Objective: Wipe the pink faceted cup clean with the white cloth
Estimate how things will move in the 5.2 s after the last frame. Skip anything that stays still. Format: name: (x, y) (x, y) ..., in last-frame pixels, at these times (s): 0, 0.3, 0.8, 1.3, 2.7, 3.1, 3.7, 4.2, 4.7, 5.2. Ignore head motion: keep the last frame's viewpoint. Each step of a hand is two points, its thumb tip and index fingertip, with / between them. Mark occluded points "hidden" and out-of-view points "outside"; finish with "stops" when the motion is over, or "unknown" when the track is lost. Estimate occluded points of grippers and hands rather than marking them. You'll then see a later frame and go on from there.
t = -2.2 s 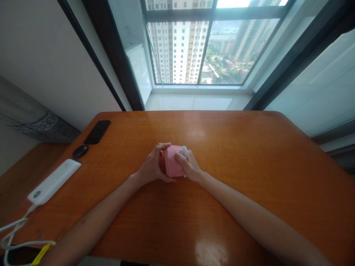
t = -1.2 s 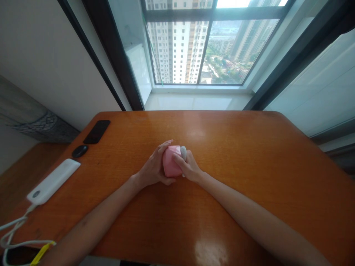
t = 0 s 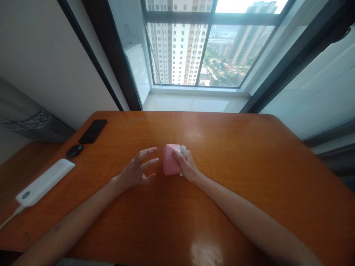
pink faceted cup: (172, 160) (173, 159) (174, 159) (174, 161) (171, 160) (173, 160) (171, 159) (173, 160) (170, 162) (169, 167)
white cloth: (183, 151) (184, 150) (184, 148) (184, 149) (182, 152) (184, 150) (182, 151) (183, 149) (182, 153) (182, 167)
left hand: (156, 173)/(158, 161) (173, 179)/(177, 153) (173, 177)/(176, 152) (173, 179)/(174, 148) (174, 173)/(172, 144) (175, 180)/(174, 146) (176, 171)/(172, 142) (173, 177)/(174, 146) (173, 176)/(172, 148) (169, 184)/(174, 152)
right hand: (172, 149)/(178, 162) (175, 147)/(175, 157) (176, 146)/(177, 156) (176, 146)/(176, 157) (172, 151)/(176, 162) (174, 148)/(176, 160) (173, 149)/(175, 160) (176, 145)/(176, 158) (174, 151)/(175, 163) (180, 150)/(182, 166)

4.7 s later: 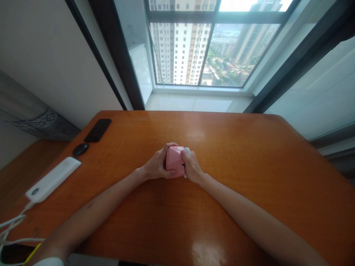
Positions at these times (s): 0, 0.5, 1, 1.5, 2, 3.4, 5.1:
pink faceted cup: (175, 161) (174, 166) (171, 172) (170, 177) (176, 167) (179, 167) (177, 169)
white cloth: (187, 152) (187, 166) (185, 170) (185, 176) (190, 162) hidden (189, 179)
left hand: (178, 175)/(177, 147) (174, 183)/(179, 151) (168, 191)/(178, 155) (166, 199)/(177, 160) (177, 187)/(178, 150) (184, 186)/(184, 160) (178, 200)/(178, 158)
right hand: (180, 150)/(180, 162) (185, 149)/(187, 166) (174, 173)/(179, 177) (184, 160)/(190, 174) (181, 161)/(182, 170) unknown

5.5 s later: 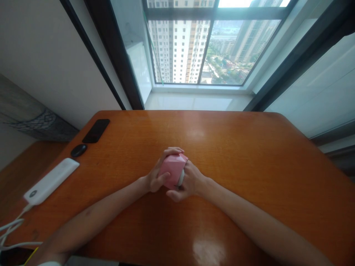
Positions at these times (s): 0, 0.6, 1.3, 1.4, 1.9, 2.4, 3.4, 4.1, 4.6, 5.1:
pink faceted cup: (172, 170) (171, 169) (172, 163) (171, 164) (172, 160) (168, 166) (170, 162) (169, 157) stops
white cloth: (181, 177) (185, 171) (185, 169) (182, 175) (178, 170) (181, 166) (177, 168) (181, 161) (187, 167) (177, 169)
left hand: (169, 180)/(178, 154) (171, 193)/(174, 156) (167, 187)/(173, 150) (168, 187)/(172, 153) (163, 159)/(173, 141) (166, 178)/(174, 152) (166, 159)/(176, 146) (168, 163)/(173, 142) (169, 179)/(168, 140) (162, 164)/(174, 141)
right hand: (166, 196)/(169, 182) (167, 177)/(168, 168) (170, 163)/(167, 160) (172, 161)/(166, 158) (159, 177)/(171, 177) (163, 175)/(164, 167) (161, 182)/(168, 174) (157, 176)/(168, 168) (170, 151)/(169, 152) (160, 179)/(175, 176)

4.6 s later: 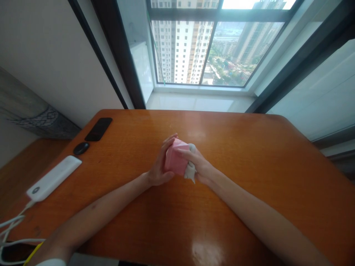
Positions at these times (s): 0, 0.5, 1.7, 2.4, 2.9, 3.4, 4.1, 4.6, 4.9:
pink faceted cup: (177, 157) (174, 158) (176, 152) (181, 159) (182, 158) (172, 150) (175, 149) (178, 156) (180, 159)
white cloth: (191, 167) (180, 169) (181, 163) (193, 165) (192, 155) (191, 147) (190, 148) (191, 152) (192, 151)
left hand: (173, 178)/(172, 140) (166, 163)/(177, 141) (177, 167)/(180, 143) (187, 180)/(180, 140) (181, 175)/(182, 144) (180, 169)/(169, 139) (181, 164)/(172, 138) (183, 174)/(179, 144) (183, 178)/(181, 146)
right hand: (174, 150)/(173, 151) (163, 178)/(177, 176) (169, 171)/(180, 170) (179, 158)/(179, 152) unknown

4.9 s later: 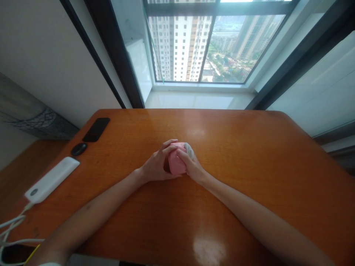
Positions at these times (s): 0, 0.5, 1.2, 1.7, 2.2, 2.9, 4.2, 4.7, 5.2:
left hand: (181, 177)/(179, 146) (182, 176)/(182, 148) (180, 178)/(178, 146) (178, 175)/(180, 150) (178, 189)/(177, 146) (179, 180)/(179, 147) (180, 169)/(180, 147) (178, 181)/(179, 149) (178, 182)/(179, 146)
right hand: (176, 150)/(174, 152) (182, 143)/(182, 150) (183, 149)/(178, 156) (176, 161)/(180, 168) (179, 155)/(182, 164) (183, 149)/(181, 158) (175, 159)/(180, 166) (176, 158)/(179, 164) (175, 161)/(181, 166)

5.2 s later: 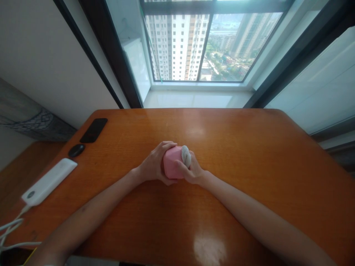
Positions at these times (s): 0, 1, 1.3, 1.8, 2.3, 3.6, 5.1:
left hand: (176, 182)/(176, 146) (179, 181)/(177, 147) (176, 169)/(176, 147) (177, 181)/(178, 150) (180, 178)/(176, 147) (180, 187)/(176, 146) (181, 178)/(176, 145)
right hand: (173, 161)/(179, 166) (174, 158)/(179, 163) (170, 163)/(178, 166) (171, 163)/(180, 166) (173, 163)/(179, 165) (172, 160)/(179, 163) (176, 155)/(180, 161)

